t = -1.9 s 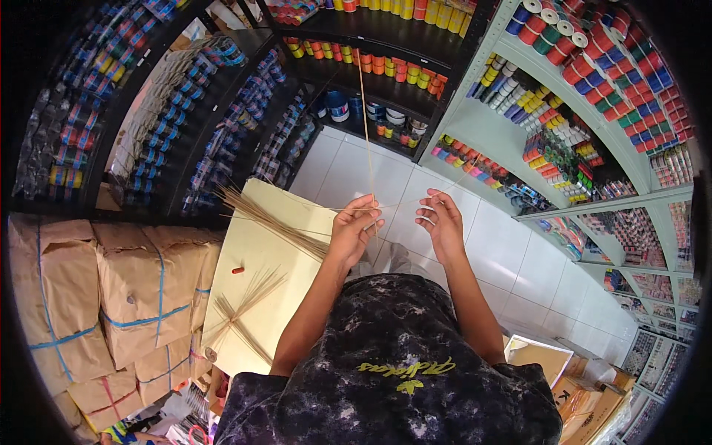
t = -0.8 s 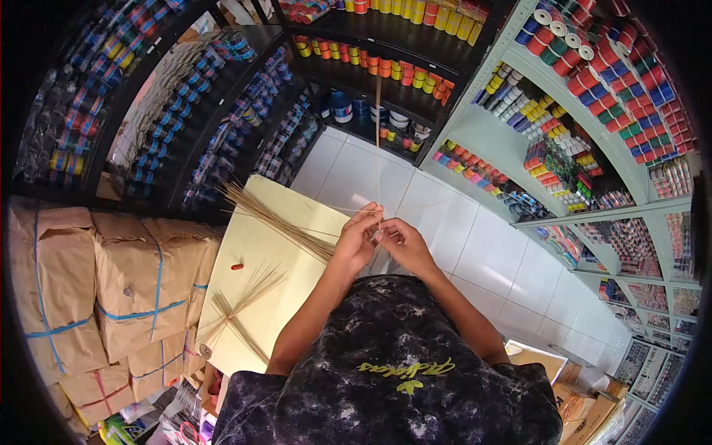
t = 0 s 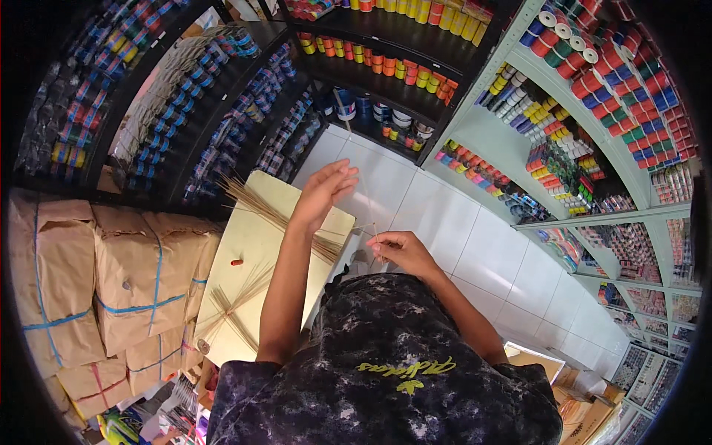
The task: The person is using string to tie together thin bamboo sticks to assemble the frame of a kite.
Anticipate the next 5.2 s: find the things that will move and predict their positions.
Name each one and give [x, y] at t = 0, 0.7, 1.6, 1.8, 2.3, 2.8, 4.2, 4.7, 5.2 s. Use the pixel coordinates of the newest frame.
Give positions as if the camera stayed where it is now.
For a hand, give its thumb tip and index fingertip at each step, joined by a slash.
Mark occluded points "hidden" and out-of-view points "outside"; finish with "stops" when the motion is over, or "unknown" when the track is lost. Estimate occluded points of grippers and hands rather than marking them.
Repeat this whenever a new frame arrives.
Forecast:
left hand: [343, 171]/[349, 164] [347, 171]/[352, 161] [346, 172]/[351, 164] [346, 172]/[351, 164] [346, 174]/[351, 165] [345, 174]/[349, 165] [342, 175]/[349, 173] [345, 176]/[349, 178] [353, 184]/[358, 187]

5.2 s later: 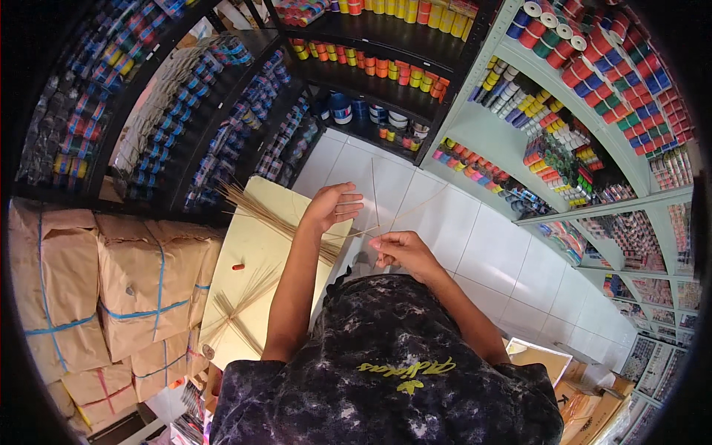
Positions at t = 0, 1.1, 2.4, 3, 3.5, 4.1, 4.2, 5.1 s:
crossed bamboo kite frame: [378, 226] [386, 216] [378, 216] [372, 214] [393, 196] [415, 185] [414, 183] [408, 167]
left hand: [348, 186]/[354, 188] [358, 166]/[365, 162] [377, 222]/[387, 215] [372, 223]/[381, 215] [389, 206]/[392, 190] [395, 178]/[418, 179] [405, 182]/[415, 180] [392, 166]/[403, 161]
right hand: [376, 243]/[371, 246] [384, 245]/[379, 237] [410, 172]/[407, 161] [453, 130]/[434, 138] [393, 206]/[386, 204] [394, 221]/[396, 218] [393, 224]/[397, 220] [422, 158]/[421, 152]

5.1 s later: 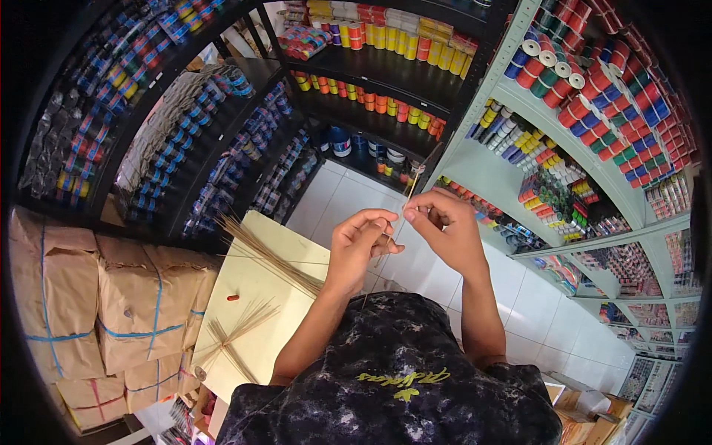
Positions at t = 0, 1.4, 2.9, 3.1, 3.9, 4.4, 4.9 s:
crossed bamboo kite frame: [396, 222] [378, 243] [328, 230] [319, 230] [329, 249] [324, 251] [329, 248]
thin white string: hidden hidden [406, 253] [397, 258] [365, 242] [346, 232] hidden
left hand: [380, 221]/[392, 216] [378, 253]/[376, 242] [334, 237]/[335, 215] [322, 233]/[321, 212] [333, 252]/[331, 233] stops
right hand: [409, 215]/[409, 209] [391, 246]/[392, 237] [504, 293]/[479, 260] [499, 298]/[470, 266] [356, 234]/[347, 206] [360, 217]/[353, 219] [349, 244]/[343, 246]

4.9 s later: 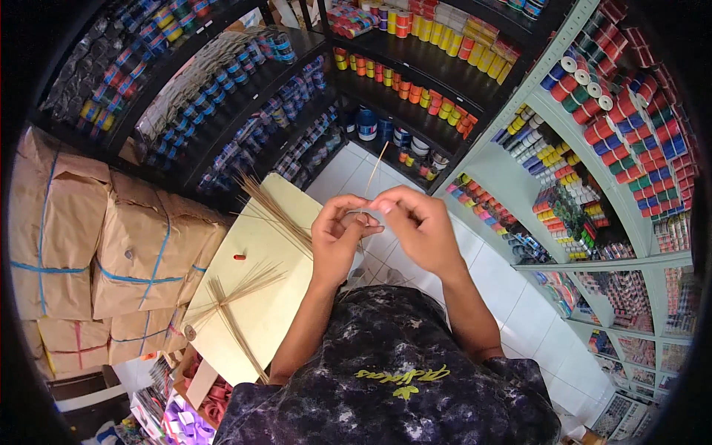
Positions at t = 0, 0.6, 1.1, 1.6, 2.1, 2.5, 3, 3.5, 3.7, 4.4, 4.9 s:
crossed bamboo kite frame: [360, 209] [363, 212] [359, 221] [379, 211] [381, 211] [380, 216] [381, 214] [374, 207] [375, 206] [369, 201] [372, 199]
thin white string: hidden hidden [380, 221] hidden hidden hidden [386, 202] [405, 209] [412, 213] [436, 228] hidden
left hand: [363, 219]/[364, 199] [357, 209]/[363, 204] [351, 207]/[350, 204] [367, 207]/[378, 205] [371, 205]/[377, 208] [371, 208]/[378, 210] [380, 220]/[377, 203] [370, 213]/[376, 194] [371, 213]/[377, 193] [368, 209]/[377, 189] [370, 207]/[377, 185]
right hand: [386, 203]/[379, 206] [364, 246]/[363, 242] [399, 221]/[397, 217] [393, 206]/[391, 201] [394, 207]/[392, 193] [393, 212]/[392, 188] [402, 207]/[402, 196] [432, 222]/[437, 206] [454, 231]/[452, 201] [507, 285]/[483, 251] [538, 263]/[517, 231]

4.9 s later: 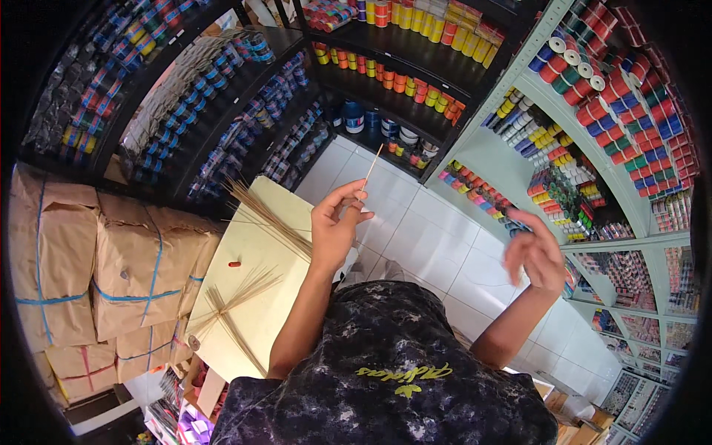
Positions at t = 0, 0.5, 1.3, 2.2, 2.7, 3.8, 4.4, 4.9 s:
crossed bamboo kite frame: [359, 198] [383, 206] [379, 202] [363, 161] [378, 132] [378, 205] [372, 217] [369, 218]
thin white string: hidden hidden hidden [389, 229] [407, 214] [424, 201] stops
left hand: [358, 206]/[364, 183] [377, 219]/[385, 190] [375, 215]/[384, 188] [360, 137]/[352, 117] [378, 114]/[369, 92] [415, 206]/[416, 192] [413, 208]/[411, 207] [409, 208]/[408, 206]
right hand: [535, 256]/[512, 222] [404, 203]/[398, 189] [409, 195]/[401, 197] [412, 238]/[408, 230] [432, 229]/[431, 220] [437, 202]/[434, 200] [436, 203]/[433, 197] [431, 206]/[430, 200]

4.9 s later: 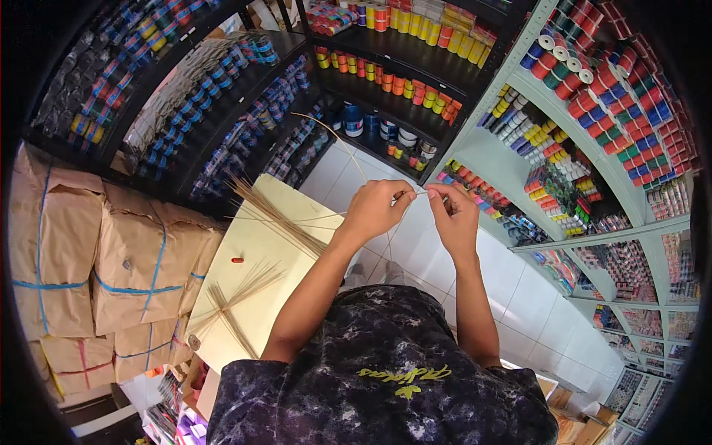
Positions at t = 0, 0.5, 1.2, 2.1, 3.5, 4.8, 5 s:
crossed bamboo kite frame: [373, 207] [372, 203] [376, 201] [376, 199] [386, 189] [366, 189] [366, 187]
left hand: [411, 196]/[410, 194] [413, 191]/[411, 192] [411, 190]/[413, 188] [411, 190]/[413, 188] [431, 186]/[431, 187] [417, 192]/[415, 200] [415, 192]/[413, 199]
right hand: [433, 194]/[431, 188] [431, 191]/[430, 187] [431, 191]/[429, 186] [431, 191]/[430, 187] [438, 190]/[436, 188] [421, 198]/[421, 199] [421, 198]/[421, 200]

